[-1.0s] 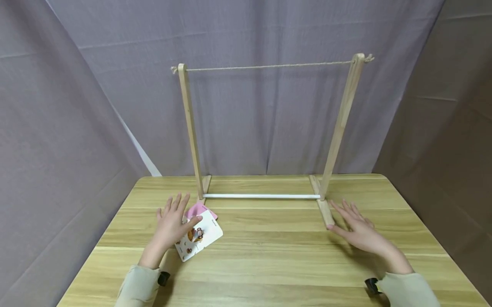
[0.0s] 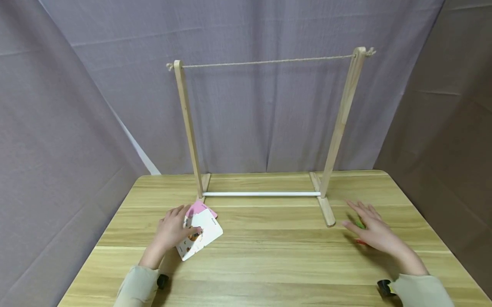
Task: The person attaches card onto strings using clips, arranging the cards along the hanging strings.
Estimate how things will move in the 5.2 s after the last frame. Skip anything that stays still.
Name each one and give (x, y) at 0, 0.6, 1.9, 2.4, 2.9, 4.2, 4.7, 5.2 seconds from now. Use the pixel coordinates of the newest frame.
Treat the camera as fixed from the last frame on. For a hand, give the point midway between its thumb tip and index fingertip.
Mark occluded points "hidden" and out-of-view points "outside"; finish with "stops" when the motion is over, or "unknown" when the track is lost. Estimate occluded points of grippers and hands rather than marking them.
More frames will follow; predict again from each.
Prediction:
white monkey picture card: (198, 235) (198, 235) (192, 227) (192, 228) (192, 227) (194, 224) stops
left hand: (204, 215) (202, 218) (199, 220) (197, 218) (197, 217) (196, 213) stops
right hand: (352, 209) (368, 207) (385, 207) (384, 213) (381, 215) (374, 214) (374, 216) (377, 219)

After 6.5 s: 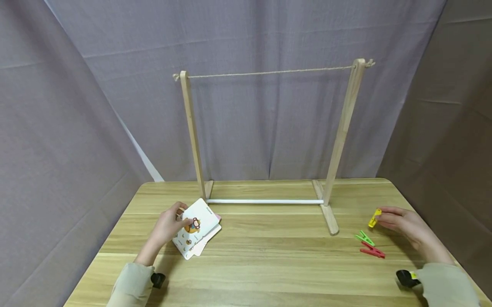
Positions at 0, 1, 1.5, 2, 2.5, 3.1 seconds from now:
white monkey picture card: (195, 227) (199, 221) (203, 212) (210, 201) (216, 188) hidden
yellow clothespin: (374, 218) (376, 202) (376, 200) (372, 198) (368, 197) hidden
left hand: (199, 214) (202, 209) (206, 202) (213, 194) (218, 183) unknown
right hand: (382, 213) (392, 201) (393, 200) (387, 198) (383, 196) unknown

